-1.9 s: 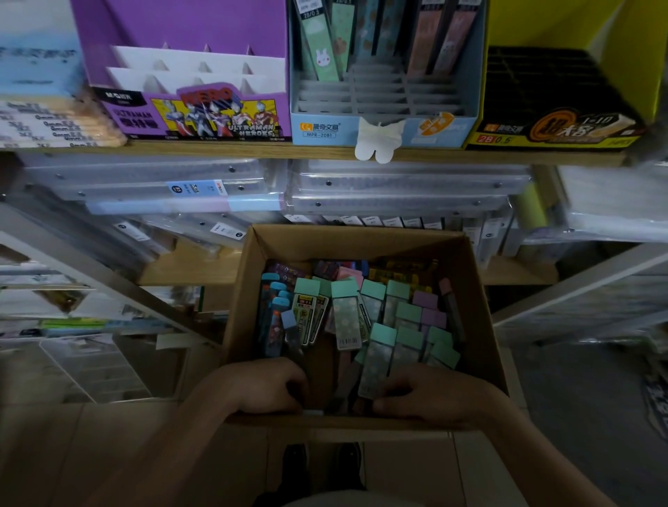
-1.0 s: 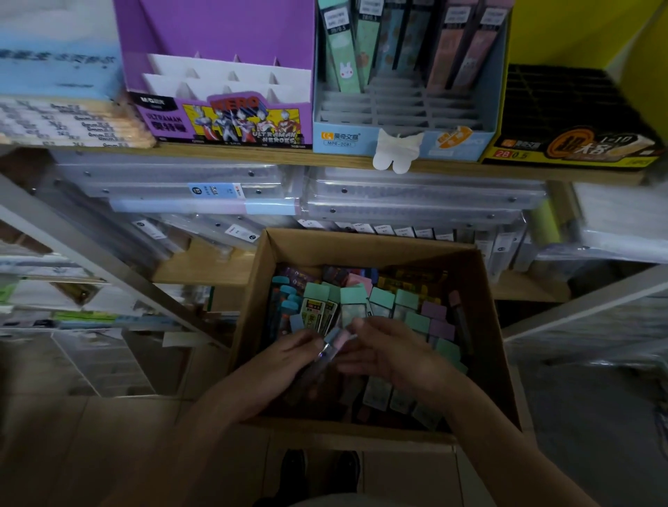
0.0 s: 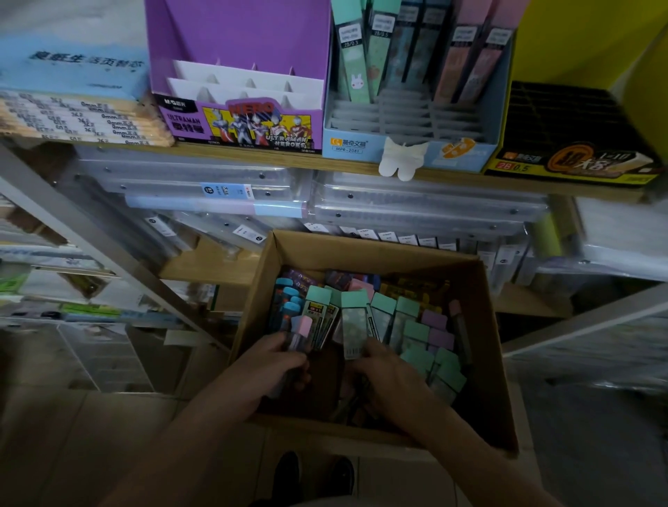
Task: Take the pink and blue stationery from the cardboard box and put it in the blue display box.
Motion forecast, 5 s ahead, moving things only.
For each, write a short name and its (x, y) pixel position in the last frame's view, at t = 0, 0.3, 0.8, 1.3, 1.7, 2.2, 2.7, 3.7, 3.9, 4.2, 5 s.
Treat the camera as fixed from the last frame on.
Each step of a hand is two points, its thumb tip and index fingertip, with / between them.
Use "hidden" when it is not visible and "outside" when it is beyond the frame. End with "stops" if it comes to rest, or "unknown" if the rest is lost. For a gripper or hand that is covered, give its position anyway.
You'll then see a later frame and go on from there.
blue-capped pencil lead case: (291, 336) (291, 335) (304, 339) (275, 328) (253, 320) hidden hidden (360, 259) (350, 244) (319, 168) (320, 63)
pink pencil lead case: (295, 346) (296, 345) (308, 345) (264, 316) (261, 321) (263, 319) (308, 314) (371, 258) (367, 242) (340, 170) (339, 63)
green-capped pencil lead case: hidden hidden hidden (282, 315) (278, 317) (280, 314) (324, 310) (377, 248) (394, 228) (370, 163) (368, 45)
blue-capped pencil lead case: (301, 327) (301, 327) (301, 327) (298, 332) (296, 335) (314, 321) (335, 327) (383, 284) (399, 256) (481, 123) outside
left hand: (306, 358)/(311, 351) (305, 358)/(312, 350) (319, 357)/(330, 351) (282, 325)/(286, 314) (277, 331)/(279, 316) (281, 333)/(280, 316) (326, 317)/(334, 313) (386, 269)/(397, 278) (375, 241)/(390, 256) (347, 164)/(359, 191) (356, 69)/(369, 74)
right hand: (363, 384)/(346, 372) (360, 377)/(342, 366) (326, 353)/(317, 343) (320, 344)/(322, 336) (300, 352)/(308, 335) (311, 342)/(313, 332) (335, 342)/(321, 320) (405, 244)/(399, 231) (429, 217)/(424, 212) (523, 82)/(528, 63) outside

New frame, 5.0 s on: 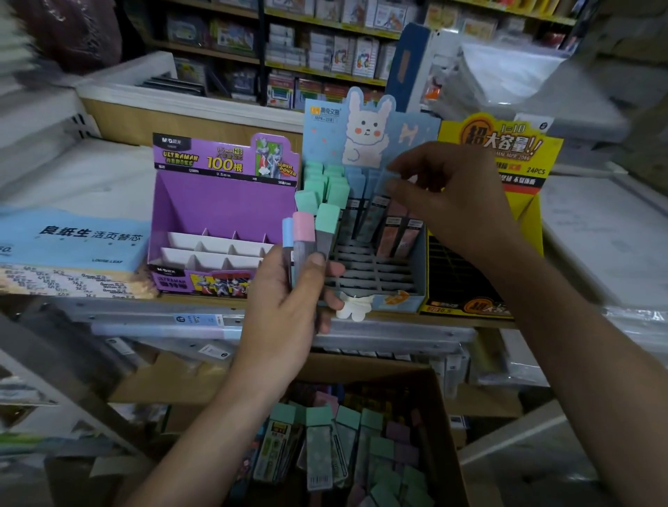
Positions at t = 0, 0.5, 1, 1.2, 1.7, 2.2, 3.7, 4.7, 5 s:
blue-capped pencil lead case: (288, 251) (287, 253) (287, 252) (295, 255) (281, 251) (239, 242) (230, 242) (236, 243) (258, 249)
pink pencil lead case: (303, 251) (302, 249) (301, 250) (311, 254) (298, 251) (257, 235) (249, 235) (255, 234) (281, 242)
green-capped pencil lead case: (324, 240) (323, 240) (324, 243) (332, 251) (331, 262) (355, 217) (309, 216) (307, 224) (310, 209)
left hand: (315, 255)/(325, 258) (315, 255)/(324, 263) (312, 256)/(324, 260) (319, 258)/(334, 266) (307, 257)/(328, 260) (271, 245)/(279, 256) (264, 242)/(268, 264) (268, 244)/(274, 262) (292, 249)/(300, 259)
right hand: (391, 183)/(392, 173) (386, 197)/(380, 186) (386, 191)/(379, 180) (372, 205)/(358, 193) (359, 226)/(345, 208) (374, 176)/(373, 168) (321, 171)/(321, 164) (307, 201)/(313, 184) (326, 183)/(323, 189)

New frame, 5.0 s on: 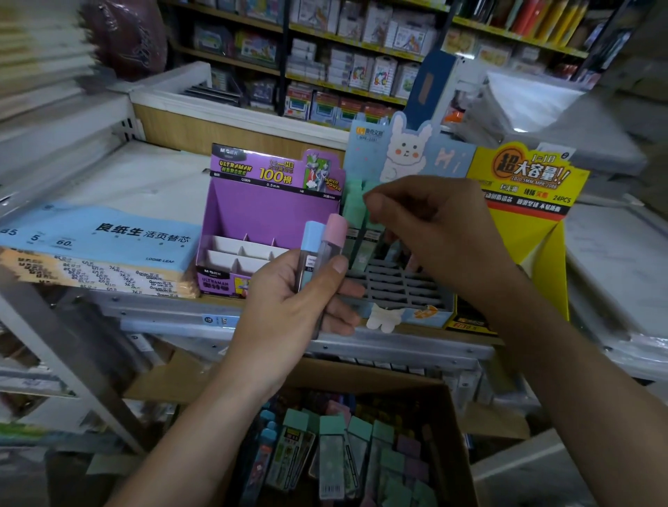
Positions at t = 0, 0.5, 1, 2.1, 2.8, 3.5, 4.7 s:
blue-capped pencil lead case: (308, 258) (362, 268) (348, 257) (348, 258) (387, 227) (406, 216) (384, 221)
pink pencil lead case: (330, 253) (383, 265) (449, 235) (443, 249) stops
left hand: (341, 261)/(346, 270) (399, 272)/(392, 279) (367, 252)/(384, 271) (366, 252)/(385, 270) (409, 224)/(416, 232) (445, 204)/(438, 204) (409, 200)/(415, 188)
right hand: (375, 201)/(371, 205) (391, 234)/(403, 248) (482, 202)/(474, 187) (466, 230)/(457, 219) (483, 289)/(476, 284) (461, 335)/(466, 294) (460, 332)/(467, 295)

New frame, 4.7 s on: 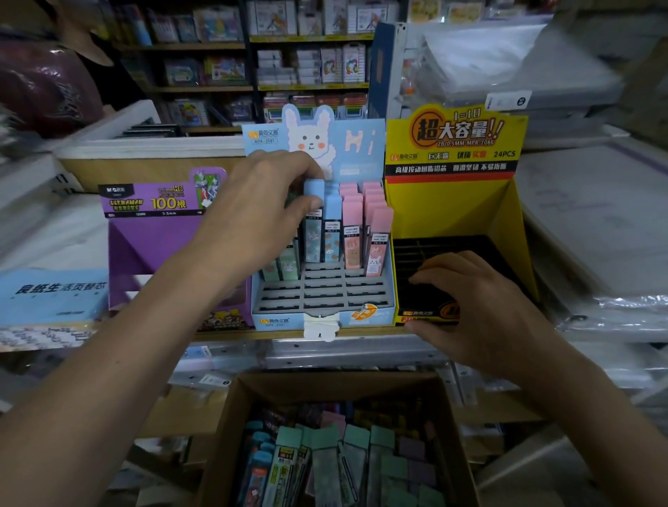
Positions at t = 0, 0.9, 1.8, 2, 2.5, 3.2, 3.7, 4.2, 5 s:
left hand: (318, 196)/(320, 182) (314, 200)/(318, 179) (296, 250)/(302, 238) (293, 323)/(299, 313) (314, 499)/(317, 476) outside outside outside outside
right hand: (411, 327)/(415, 283) (410, 327)/(413, 280) (411, 320)/(416, 277) (399, 350)/(404, 313) (368, 506)/(366, 471) outside outside outside outside/(365, 490)

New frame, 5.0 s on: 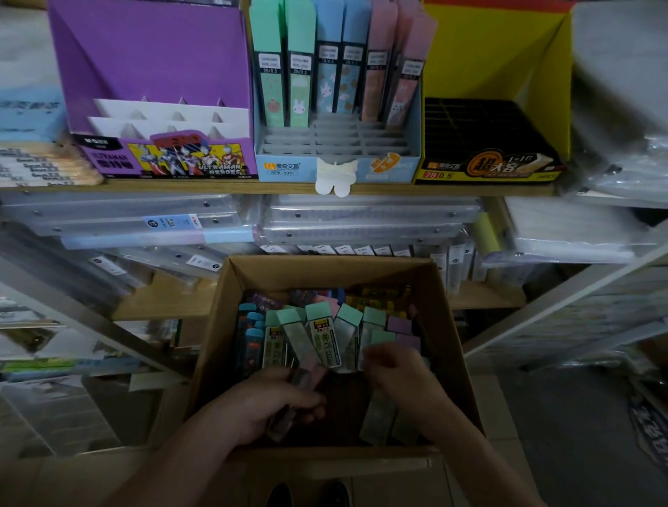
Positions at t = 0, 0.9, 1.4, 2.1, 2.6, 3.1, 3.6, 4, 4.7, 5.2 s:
pink pencil lead case: hidden (407, 316) (402, 315) (332, 333) (335, 332) (348, 227) (408, 67) (383, 32) (369, 43) (370, 43)
pink pencil lead case: (292, 400) (285, 383) (283, 357) (294, 334) (330, 295) (172, 87) outside outside outside outside
pink pencil lead case: (306, 389) (303, 374) (291, 387) (307, 367) (317, 337) (299, 207) (286, 89) (268, 28) (277, 22) (279, 23)
left hand: (318, 403)/(319, 392) (312, 385)/(315, 376) (303, 359)/(310, 351) (313, 330)/(319, 320) (332, 305)/(330, 287) (294, 206)/(308, 183) (252, 71)/(272, 74) (242, 19)/(243, 11) (249, 16)/(266, 6) (249, 14)/(268, 4)
right hand: (370, 367)/(360, 354) (389, 332)/(397, 306) (384, 329)/(394, 309) (320, 358)/(331, 322) (342, 307)/(333, 294) (362, 200)/(362, 192) (439, 35)/outside outside (401, 5)/outside (409, 2)/outside

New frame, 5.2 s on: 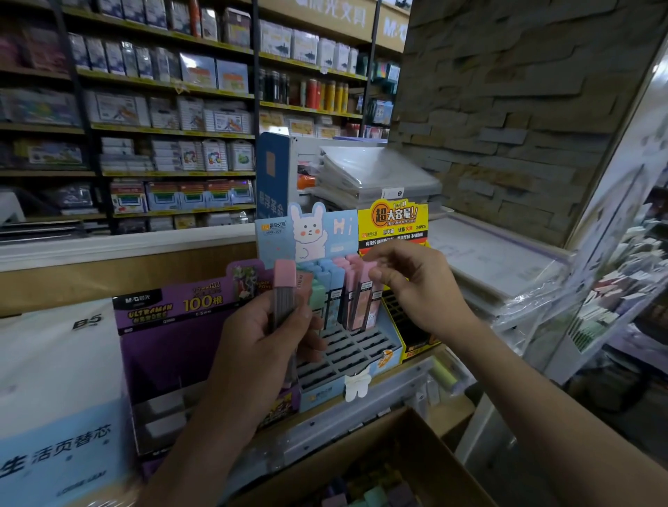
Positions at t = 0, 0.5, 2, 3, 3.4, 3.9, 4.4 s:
pink pencil lead case: (364, 297) (368, 299) (381, 296) (381, 296) (381, 296) hidden hidden
pink pencil lead case: (284, 307) (285, 307) (310, 297) (331, 300) (332, 309) (352, 304) (363, 306)
pink pencil lead case: (303, 298) (304, 297) (374, 316) (398, 294) (387, 300) (381, 301) (378, 303)
left hand: (302, 308)/(317, 302) (302, 308)/(318, 299) (334, 308)/(344, 296) (332, 302)/(346, 304) (335, 306)/(342, 302) (352, 303)/(358, 294) (363, 309)/(366, 298)
right hand: (376, 271)/(367, 258) (382, 276)/(372, 269) (410, 315)/(404, 298) (402, 298)/(400, 293) (391, 304)/(388, 296) (385, 302)/(382, 295) (384, 316)/(384, 307)

